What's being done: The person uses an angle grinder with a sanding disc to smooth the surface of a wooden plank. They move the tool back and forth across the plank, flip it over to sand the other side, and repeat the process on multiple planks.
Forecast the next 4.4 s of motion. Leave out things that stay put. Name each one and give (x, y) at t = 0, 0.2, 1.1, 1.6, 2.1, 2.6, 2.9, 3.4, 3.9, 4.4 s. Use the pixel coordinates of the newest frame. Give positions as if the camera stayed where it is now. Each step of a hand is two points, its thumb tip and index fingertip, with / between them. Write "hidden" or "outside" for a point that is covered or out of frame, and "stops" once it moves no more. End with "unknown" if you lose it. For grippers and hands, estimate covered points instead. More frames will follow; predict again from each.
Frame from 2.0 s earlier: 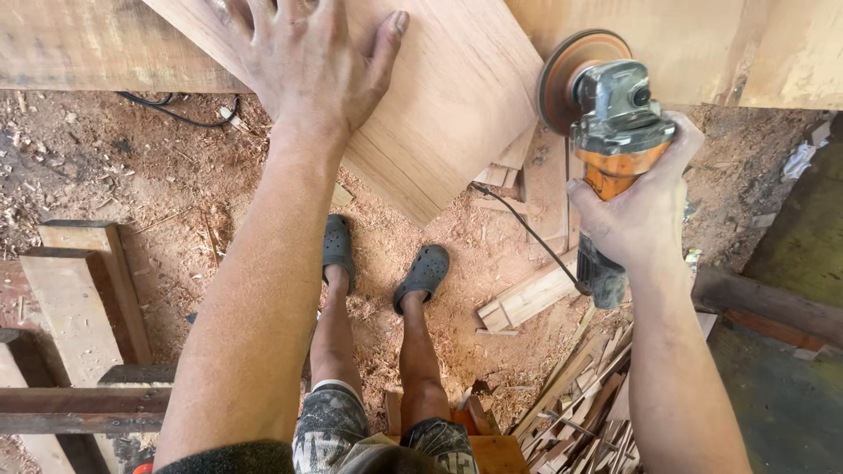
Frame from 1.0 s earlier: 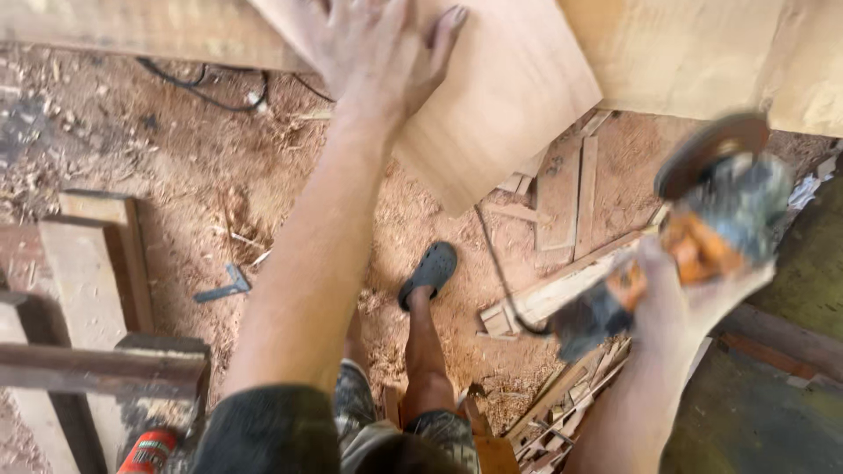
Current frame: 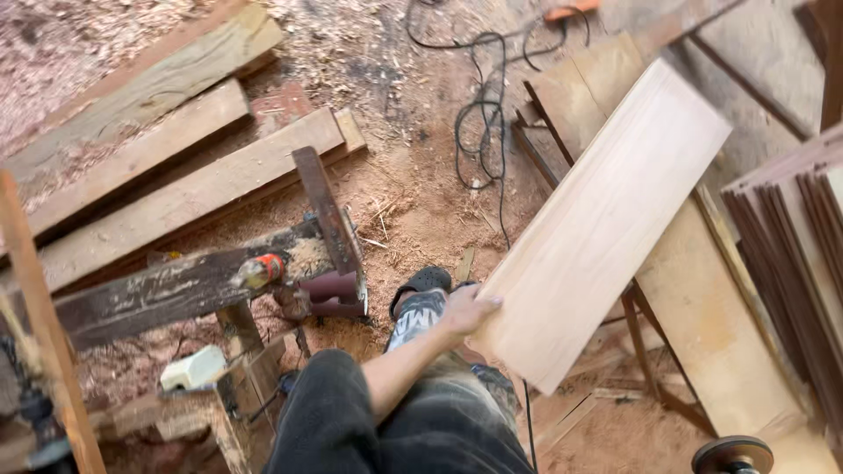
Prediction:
orange and grey angle grinder: (735, 459) (750, 421) (679, 185) (555, 44) (501, 50) (485, 73) (530, 165) (673, 386) outside (620, 473)
smooth pale wooden plank: (603, 224) (561, 227) (311, 136) (217, 140) (248, 183) (260, 162) stops
left hand: (503, 303)/(496, 297) (465, 315)/(464, 311) (296, 169)/(305, 174) (188, 163)/(207, 174) (236, 237)/(223, 258) (182, 199)/(167, 209) (277, 127)/(267, 131) (620, 148)/(616, 145) outside (712, 236)/(712, 235)
right hand: (651, 417)/(656, 412) (675, 391)/(673, 385) (643, 167)/(629, 179) (534, 61)/(576, 23) (489, 65)/(513, 21) (470, 83)/(500, 40) (500, 172)/(524, 160) (658, 370)/(676, 368) (651, 459)/(645, 458) (628, 457)/(626, 467)

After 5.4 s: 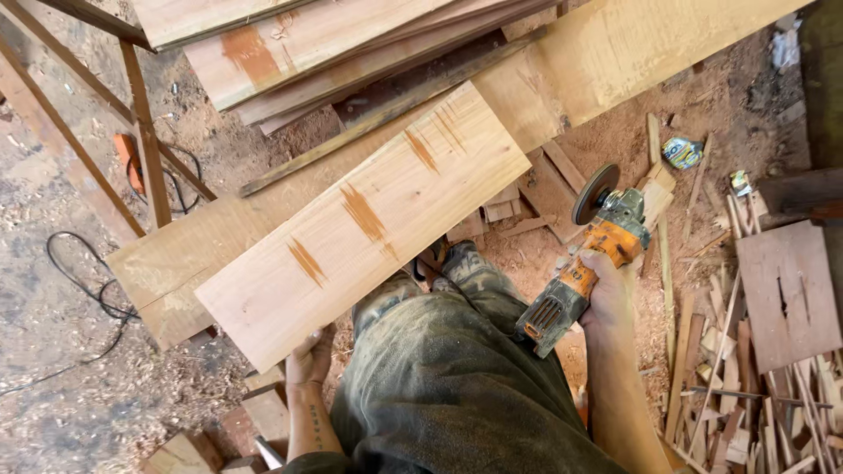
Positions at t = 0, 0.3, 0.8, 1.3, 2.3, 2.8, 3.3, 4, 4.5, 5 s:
orange and grey angle grinder: (601, 253) (592, 243) (590, 247) (582, 256) (342, 280) (294, 268) (363, 227) (479, 162) (521, 130) (405, 226)
pale wooden plank with orange streaks: (366, 224) (385, 185) (393, 172) (386, 186) (323, 222) (323, 221) (347, 210) (351, 196) (363, 190) (366, 195)
left hand: (320, 321)/(313, 300) (333, 271)/(339, 259) (323, 257)/(340, 261) (299, 277)/(303, 274) (290, 301)/(293, 305) (301, 304)/(290, 294) (302, 311)/(284, 299) (300, 238)/(240, 243) (299, 240)/(242, 245) (298, 255)/(253, 242)
right hand: (586, 257)/(598, 237) (579, 245)/(579, 227) (580, 252)/(587, 227) (575, 259)/(570, 247) (333, 298)/(349, 241) (289, 281)/(291, 226) (351, 237)/(370, 187) (461, 171)/(501, 123) (501, 130)/(551, 86) (395, 238)/(426, 189)

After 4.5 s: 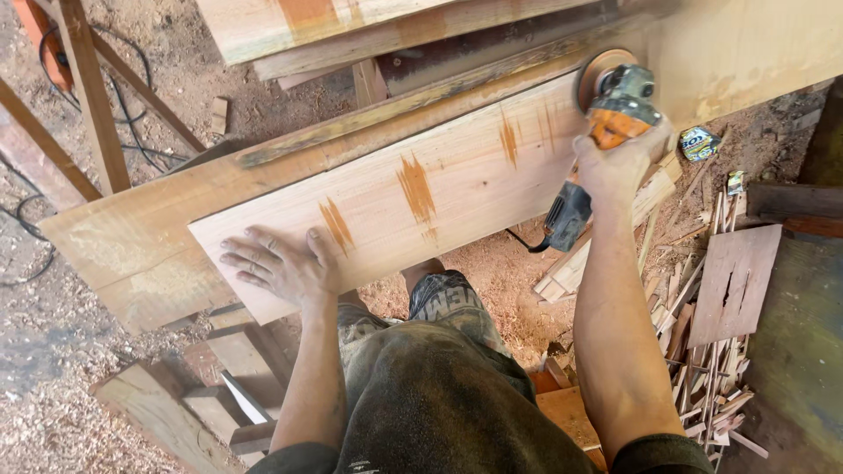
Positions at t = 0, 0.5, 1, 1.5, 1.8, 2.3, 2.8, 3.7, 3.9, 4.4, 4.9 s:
orange and grey angle grinder: (609, 136) (444, 224) (503, 199) (599, 146) (470, 183) (550, 162) (534, 176) (361, 268) (408, 244) (407, 218) (320, 258)
left hand: (310, 221)/(235, 219) (306, 237)/(249, 216) (305, 247)/(255, 220) (302, 248)/(250, 221) (302, 251)/(253, 223) (303, 251)/(254, 226) (301, 248)/(252, 223) (420, 300)/(410, 281) (454, 290)/(441, 261) (428, 289)/(402, 237) (373, 300)/(353, 268)
right hand: (582, 129)/(665, 92) (429, 236)/(477, 185) (485, 206)/(541, 160) (573, 133)/(651, 100) (449, 198)/(517, 151) (530, 174)/(592, 124) (508, 175)/(582, 127) (349, 289)/(370, 229) (386, 255)/(417, 201) (378, 230)/(448, 188) (296, 274)/(324, 209)

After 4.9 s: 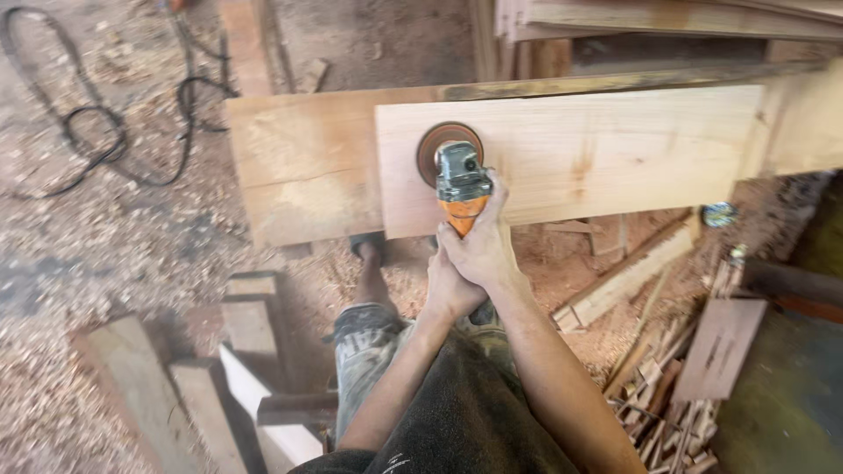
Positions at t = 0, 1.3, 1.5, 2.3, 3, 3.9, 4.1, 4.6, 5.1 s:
orange and grey angle grinder: (462, 213) (706, 165) (607, 185) (435, 243) (650, 219) (522, 239) (461, 249) (462, 258) (616, 232)
left hand: (498, 266)/(477, 235) (699, 227)/(664, 166) (611, 248)/(581, 200) (493, 283)/(476, 254) (654, 280)/(640, 235) (547, 293)/(535, 257) (491, 299)/(478, 260) (504, 295)/(492, 260) (622, 287)/(588, 238)
right hand: (444, 222)/(496, 163) (684, 150)/(775, 134) (587, 185)/(658, 143) (428, 259)/(458, 198) (642, 217)/(713, 185) (509, 244)/(567, 201) (443, 257)/(493, 208) (451, 272)/(489, 220) (598, 230)/(669, 197)

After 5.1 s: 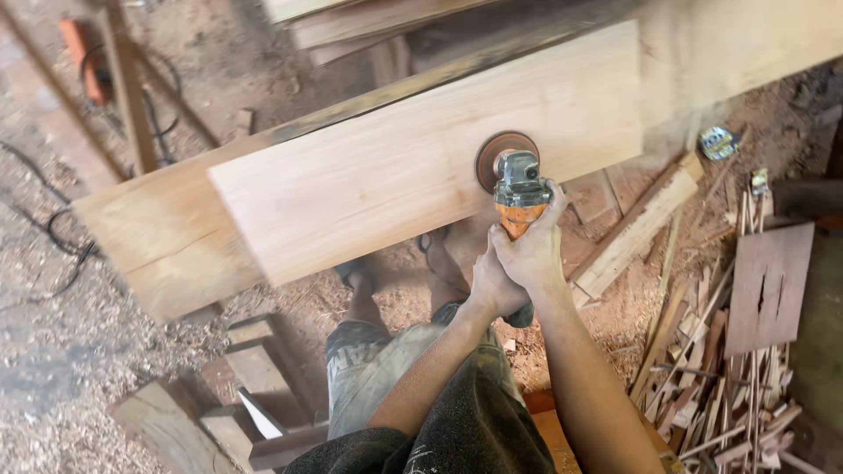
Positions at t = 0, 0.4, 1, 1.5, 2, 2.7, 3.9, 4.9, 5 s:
orange and grey angle grinder: (520, 217) (636, 181) (409, 225) (446, 199) (601, 151) (532, 190) (553, 165) (416, 260) (457, 246)
left hand: (546, 273)/(505, 226) (629, 251)/(596, 189) (457, 273)/(442, 243) (495, 255)/(482, 228) (616, 218)/(577, 168) (567, 251)/(557, 227) (567, 227)/(540, 186) (452, 306)/(437, 270) (489, 303)/(474, 259)
right hand: (495, 221)/(555, 170) (611, 168)/(694, 144) (396, 240)/(437, 179) (433, 214)/(476, 152) (580, 147)/(656, 101) (524, 204)/(583, 150) (531, 162)/(598, 115) (391, 273)/(424, 217) (432, 256)/(478, 203)

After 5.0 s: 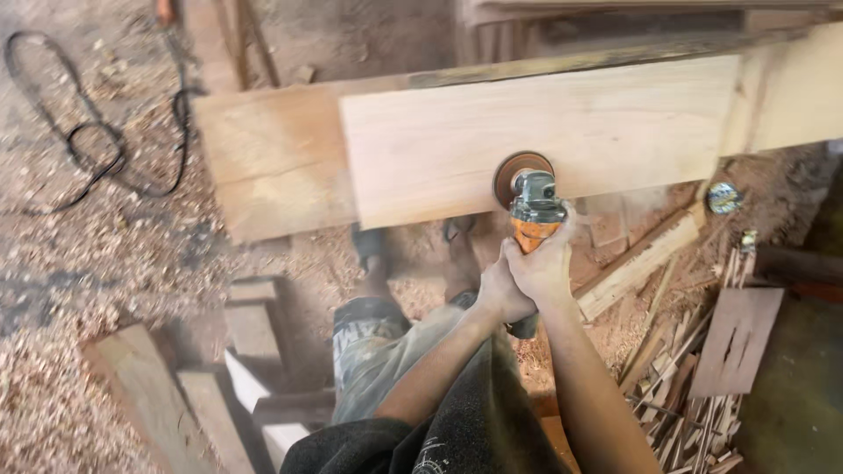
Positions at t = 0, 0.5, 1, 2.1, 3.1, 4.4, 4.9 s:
orange and grey angle grinder: (532, 232) (690, 219) (585, 232) (534, 252) (517, 247) (659, 226) (618, 208)
left hand: (550, 292)/(539, 249) (689, 283)/(655, 224) (597, 285)/(586, 248) (551, 307)/(538, 275) (535, 300)/(528, 271) (663, 286)/(627, 235) (613, 270)/(596, 225)
right hand: (508, 237)/(570, 194) (666, 207)/(748, 194) (568, 231)/(633, 199) (519, 259)/(578, 224) (506, 248)/(570, 206) (638, 222)/(701, 202) (599, 205)/(670, 181)

